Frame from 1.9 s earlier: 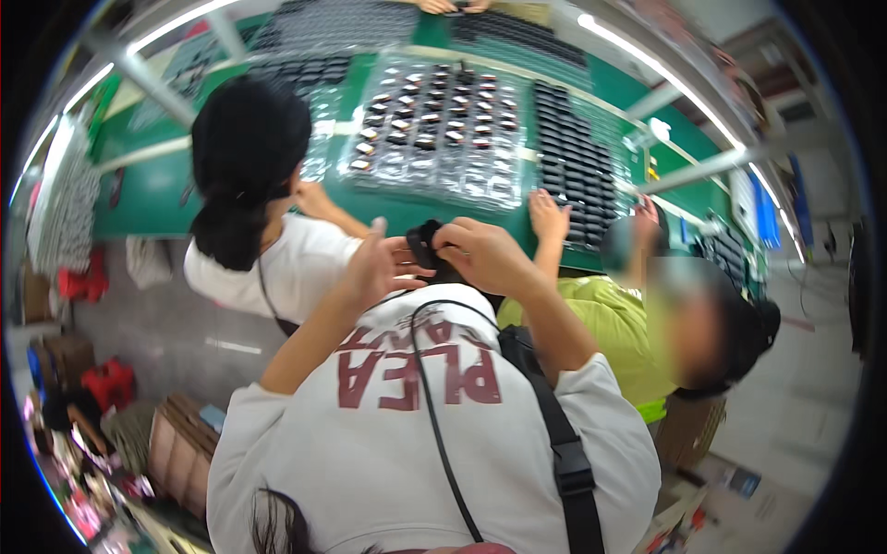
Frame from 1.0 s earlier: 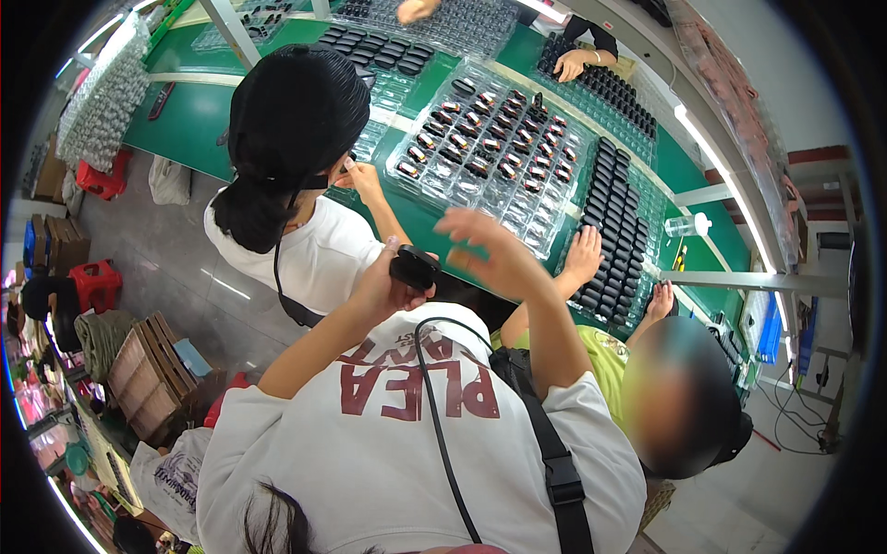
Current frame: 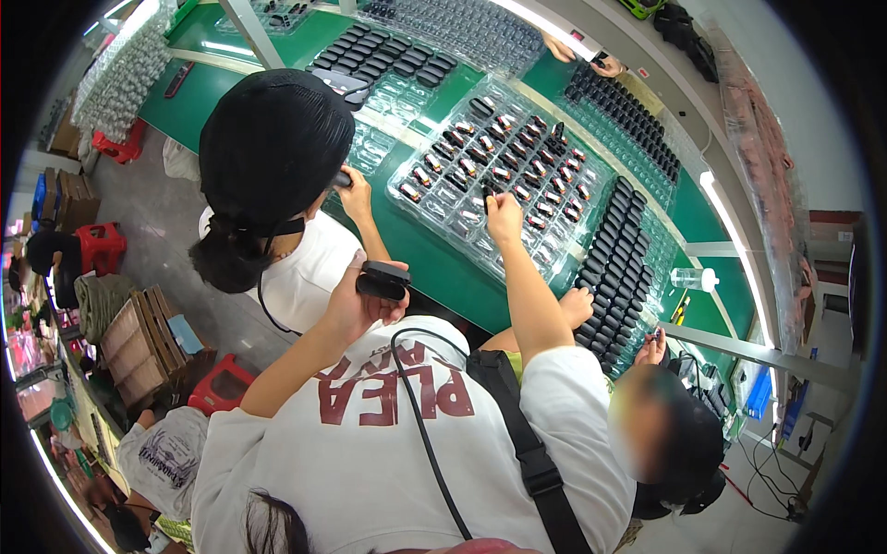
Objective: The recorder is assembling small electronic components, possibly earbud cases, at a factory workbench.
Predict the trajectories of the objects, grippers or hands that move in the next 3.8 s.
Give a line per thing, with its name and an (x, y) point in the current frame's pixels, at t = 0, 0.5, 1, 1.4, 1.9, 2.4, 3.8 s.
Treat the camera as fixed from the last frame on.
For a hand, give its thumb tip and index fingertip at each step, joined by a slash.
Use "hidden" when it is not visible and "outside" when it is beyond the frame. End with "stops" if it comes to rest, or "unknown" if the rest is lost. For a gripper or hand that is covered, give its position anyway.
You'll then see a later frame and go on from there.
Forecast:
black earbud case shell: (383, 281) (407, 275) (405, 315) (389, 312) stops
black earbud case insert with battery: (489, 197) (439, 281) (420, 335) (401, 348) (398, 348) (411, 345) (386, 313)
left hand: (356, 249)/(404, 269) (375, 247)/(417, 266) (381, 279)/(417, 307) (367, 280)/(405, 310) (369, 280)/(402, 307) (364, 278)/(400, 306) (369, 276)/(399, 295)
right hand: (483, 200)/(491, 201) (447, 282)/(443, 284) (425, 336)/(433, 331) (417, 355)/(417, 347) (414, 360)/(410, 355) (423, 356)/(420, 344) (389, 336)/(384, 321)

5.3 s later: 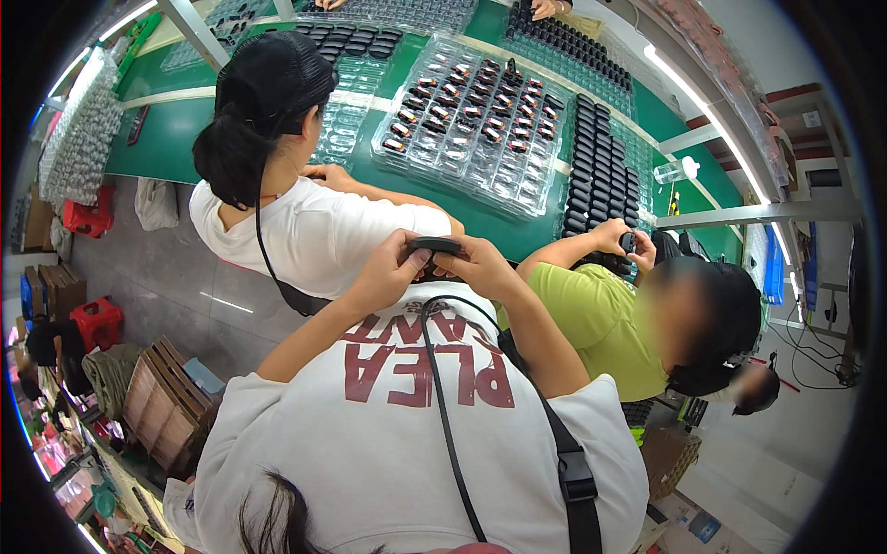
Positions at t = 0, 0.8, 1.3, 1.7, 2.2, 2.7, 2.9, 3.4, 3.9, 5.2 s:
black earbud case shell: (434, 247) (435, 250) (438, 251) (435, 250) (434, 265) (425, 263) (434, 272) (432, 265) (507, 244) (440, 269)
left hand: (422, 252)/(423, 246) (423, 255)/(423, 250) (423, 259)/(422, 252) (425, 259)/(420, 253) (424, 279)/(424, 263) (420, 280)/(420, 264) (426, 287)/(426, 270) (427, 273)/(432, 263) (504, 252)/(503, 238) (431, 273)/(440, 265)
right hand: (435, 257)/(428, 252) (435, 259)/(429, 251) (433, 261)/(428, 257) (435, 258)/(430, 251) (436, 274)/(428, 262) (428, 276)/(423, 263) (435, 284)/(430, 270) (441, 279)/(438, 266) (515, 256)/(511, 241) (449, 280)/(443, 271)

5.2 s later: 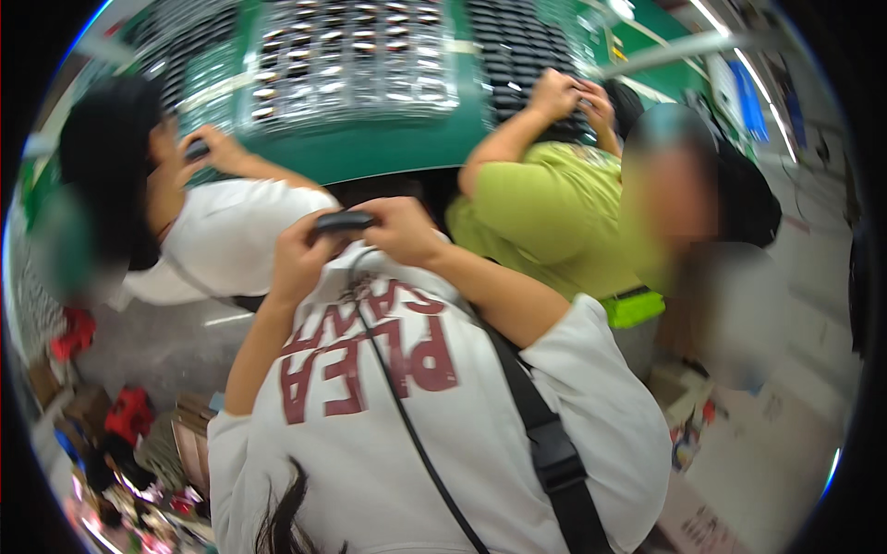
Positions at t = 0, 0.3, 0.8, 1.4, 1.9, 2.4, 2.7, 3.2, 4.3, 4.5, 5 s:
black earbud case shell: (344, 222) (342, 197) (318, 174) (525, 75) hidden hidden hidden hidden hidden hidden hidden
black earbud case shell: hidden outside outside outside outside outside outside (285, 68) (264, 130) (256, 123) (249, 123)
black earbud case insert with battery: hidden hidden hidden hidden hidden hidden hidden hidden (375, 51) (375, 40) (349, 86)
left hand: (334, 230)/(343, 216) (327, 222)/(335, 204) (310, 184)/(315, 179) (322, 168)/(325, 164) (330, 163)/(332, 164) (339, 153)/(338, 157) (325, 146)/(328, 149) (249, 111)/(318, 108) (239, 151)/(296, 131) (231, 145)/(289, 121) (231, 138)/(294, 114)
right hand: (357, 229)/(350, 221) (367, 170)/(345, 210) (326, 160)/(321, 157) (522, 70)/(522, 79) (482, 18)/(491, 22) outside/(437, 3) outside (347, 78)/(336, 76) (374, 56)/(382, 49) (373, 47)/(380, 41) (354, 90)/(352, 88)

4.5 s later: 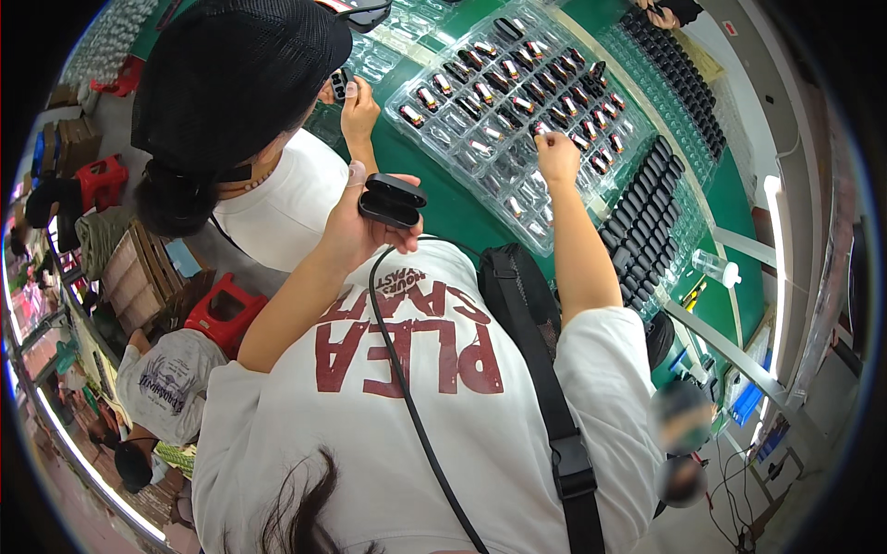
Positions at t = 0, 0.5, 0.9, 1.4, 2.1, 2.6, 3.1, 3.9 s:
black earbud case shell: (391, 201) (390, 216) (360, 277) (347, 296) (377, 308) (385, 295) (388, 300) (397, 296)
black earbud case insert with battery: (542, 133) (487, 206) (430, 274) (398, 291) (397, 288) (406, 273) hidden hidden
left hand: (353, 161)/(417, 185) (359, 159)/(426, 195) (343, 202)/(406, 237) (340, 218)/(397, 250) (386, 232)/(420, 252) (384, 220)/(423, 249) (395, 273)/(411, 265) (392, 285)/(407, 270)
right hand: (535, 139)/(544, 136) (488, 215)/(488, 208) (414, 274)/(434, 261) (402, 297)/(408, 284) (413, 301)/(411, 286) (411, 294)/(407, 281) (414, 294)/(420, 263) (424, 280)/(420, 262)

